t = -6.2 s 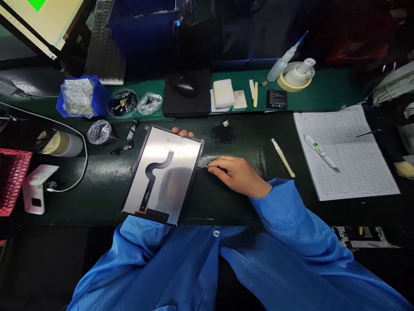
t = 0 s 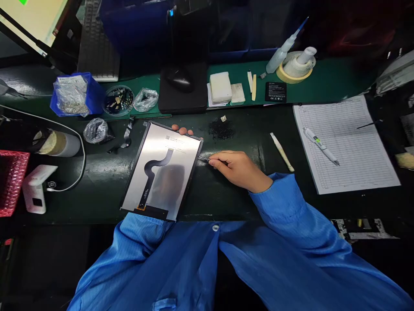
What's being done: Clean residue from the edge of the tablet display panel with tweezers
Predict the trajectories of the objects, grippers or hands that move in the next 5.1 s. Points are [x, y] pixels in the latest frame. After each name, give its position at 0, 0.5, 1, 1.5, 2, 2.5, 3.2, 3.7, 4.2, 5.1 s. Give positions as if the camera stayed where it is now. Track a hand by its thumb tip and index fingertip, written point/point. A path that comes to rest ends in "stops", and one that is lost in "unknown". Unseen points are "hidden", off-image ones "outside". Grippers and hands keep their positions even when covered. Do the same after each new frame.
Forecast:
silver-backed tablet display panel: hidden hidden hidden [163, 171] [162, 171] [162, 172] [159, 178] [153, 204] [156, 218] [163, 252]
metal tweezers: [210, 160] [211, 162] [211, 160] [211, 160] [212, 161] [212, 159] [217, 147] [257, 150] [231, 181] [206, 180]
long cream scraper stick: [282, 152] [282, 152] [282, 152] [282, 152] [282, 152] [282, 152] [282, 152] [282, 152] [282, 152] [238, 168]
right hand: [211, 163]/[207, 165] [210, 165]/[207, 163] [211, 163]/[208, 164] [211, 162]/[209, 164] [211, 164]/[209, 162] [212, 162]/[209, 164] [218, 148]/[211, 148] [249, 153]/[237, 149] [252, 180]/[238, 175] [229, 175]/[225, 172]

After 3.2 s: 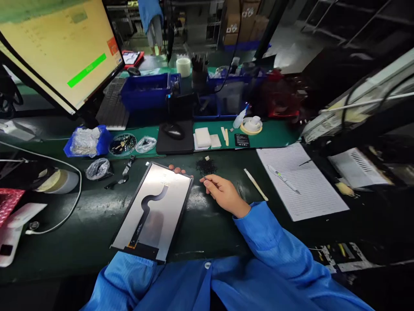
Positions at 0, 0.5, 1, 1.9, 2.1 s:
silver-backed tablet display panel: [154, 211] [147, 238] [149, 252] [156, 289] [159, 292]
metal tweezers: [204, 181] [232, 183] [218, 211] [197, 210] [198, 210]
long cream scraper stick: [256, 185] [256, 185] [256, 185] [223, 198] [222, 202]
left hand: [155, 175]/[169, 170] [190, 190]/[196, 204] unknown
right hand: [205, 182]/[200, 182] [225, 185]/[218, 183] [234, 208]/[223, 205] [216, 206]/[213, 203] [215, 209]/[212, 207]

